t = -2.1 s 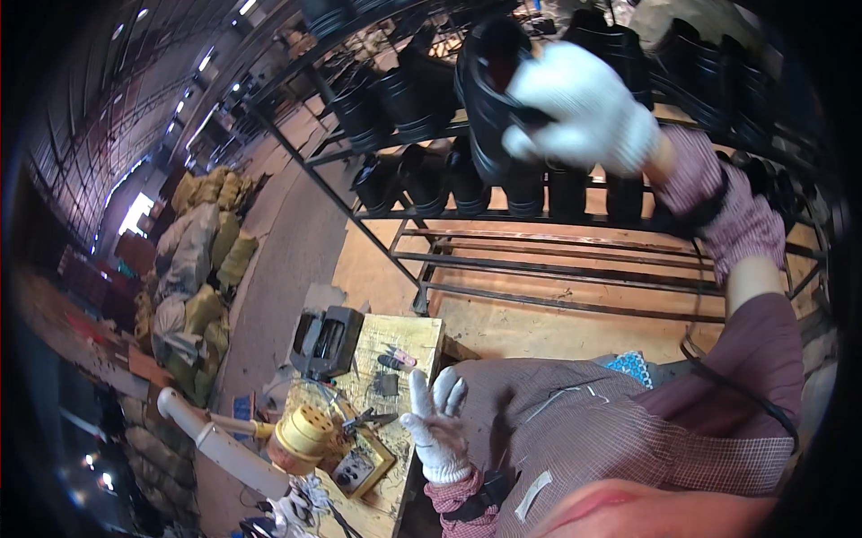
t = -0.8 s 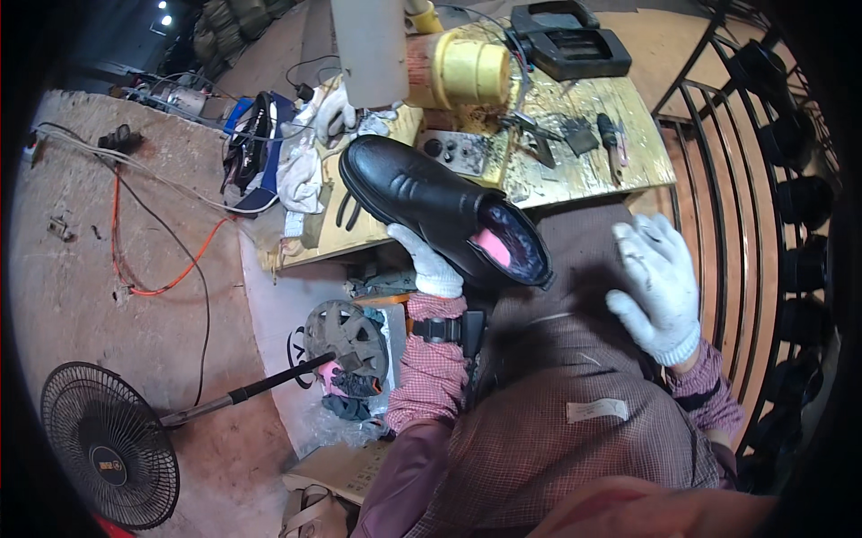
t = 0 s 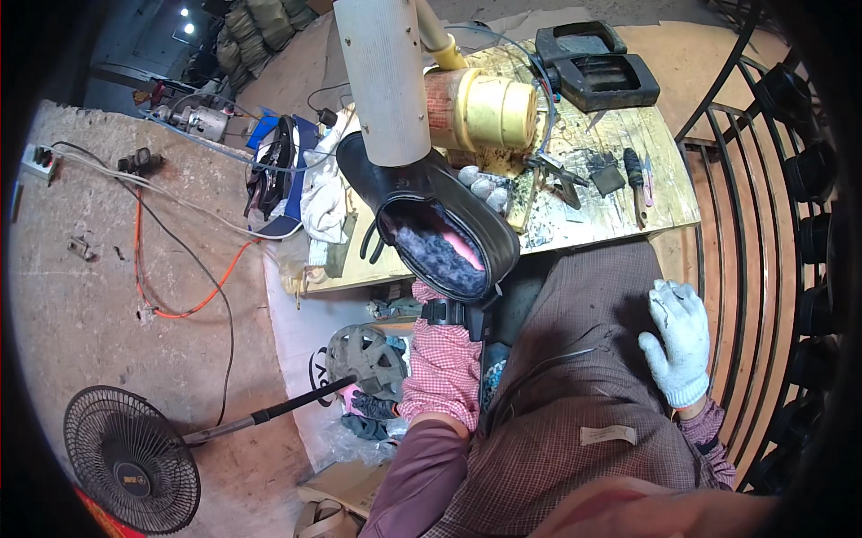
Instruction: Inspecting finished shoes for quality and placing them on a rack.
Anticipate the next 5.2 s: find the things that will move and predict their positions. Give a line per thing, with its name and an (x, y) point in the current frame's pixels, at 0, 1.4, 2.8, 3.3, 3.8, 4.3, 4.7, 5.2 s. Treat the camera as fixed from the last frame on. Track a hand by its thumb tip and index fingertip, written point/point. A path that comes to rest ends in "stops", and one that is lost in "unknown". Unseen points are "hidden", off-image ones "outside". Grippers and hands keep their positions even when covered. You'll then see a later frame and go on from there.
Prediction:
black leather shoe: (428, 218) (385, 190) (408, 227) (496, 279) hidden hidden hidden hidden
left hand: (422, 189)/(462, 166) (354, 189)/(346, 207) (402, 252)/(384, 250) (436, 292)/(464, 255) (704, 379)/(744, 337) (681, 320)/(712, 287) (659, 336)/(691, 290) (444, 316)/(494, 265)
right hand: (642, 333)/(656, 296) (606, 305)/(596, 265) (460, 314)/(408, 299) (618, 382)/(632, 312) unknown

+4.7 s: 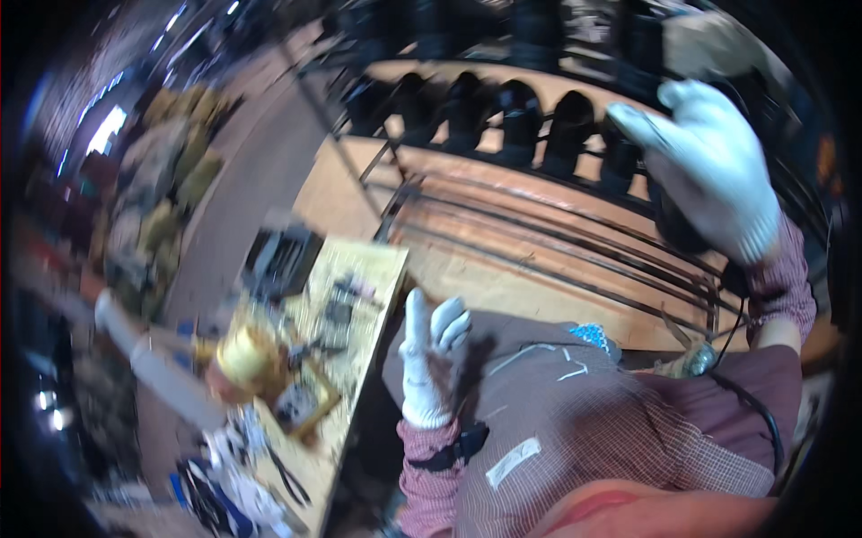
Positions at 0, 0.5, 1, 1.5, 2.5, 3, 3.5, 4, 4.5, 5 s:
black leather shoe: (677, 208) (331, 443) (270, 446) (245, 443) (217, 445) (240, 462) (240, 453) (335, 457) (262, 436) (295, 459)
left hand: (397, 346)/(414, 295) (349, 480)/(348, 428) (281, 496)/(273, 464) (262, 489)/(261, 464) (229, 475)/(237, 477) (258, 515)/(269, 493) (274, 523)/(263, 484) (337, 463)/(345, 436) (281, 449)/(281, 420) (310, 495)/(303, 462)
right hand: (674, 153)/(641, 111) (451, 415)/(404, 419) (446, 337)/(421, 312) (440, 340)/(418, 316) (398, 352)/(361, 347) (423, 381)/(375, 386) (467, 318)/(432, 287) (460, 348)/(417, 328) (487, 321)/(464, 291) (437, 360)/(394, 321)

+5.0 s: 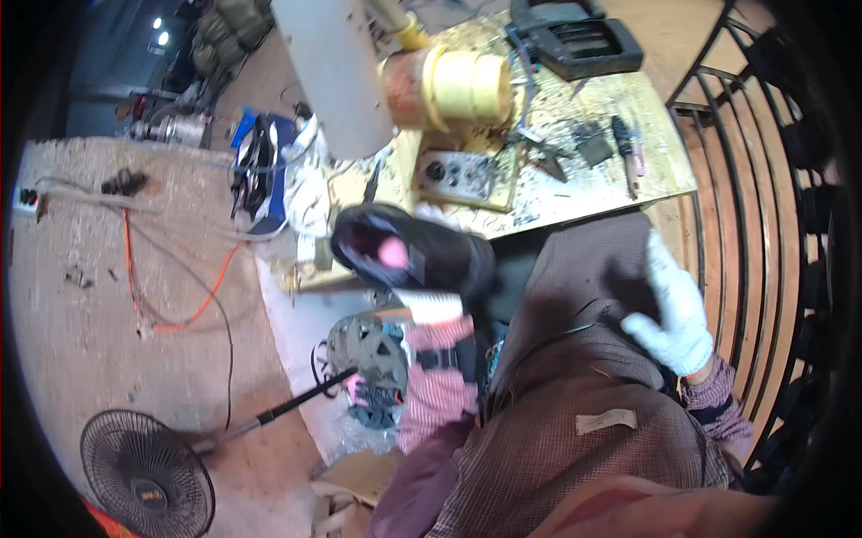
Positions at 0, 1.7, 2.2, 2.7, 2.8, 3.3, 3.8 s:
black leather shoe: hidden (704, 535) (539, 313) (439, 248) (432, 229) (404, 199) (400, 219)
left hand: (371, 260)/(397, 219) (579, 300)/(632, 256) (521, 273)/(533, 227) (424, 253)/(443, 221) (405, 240)/(426, 208) (392, 191)/(419, 157) (400, 193)/(430, 171)

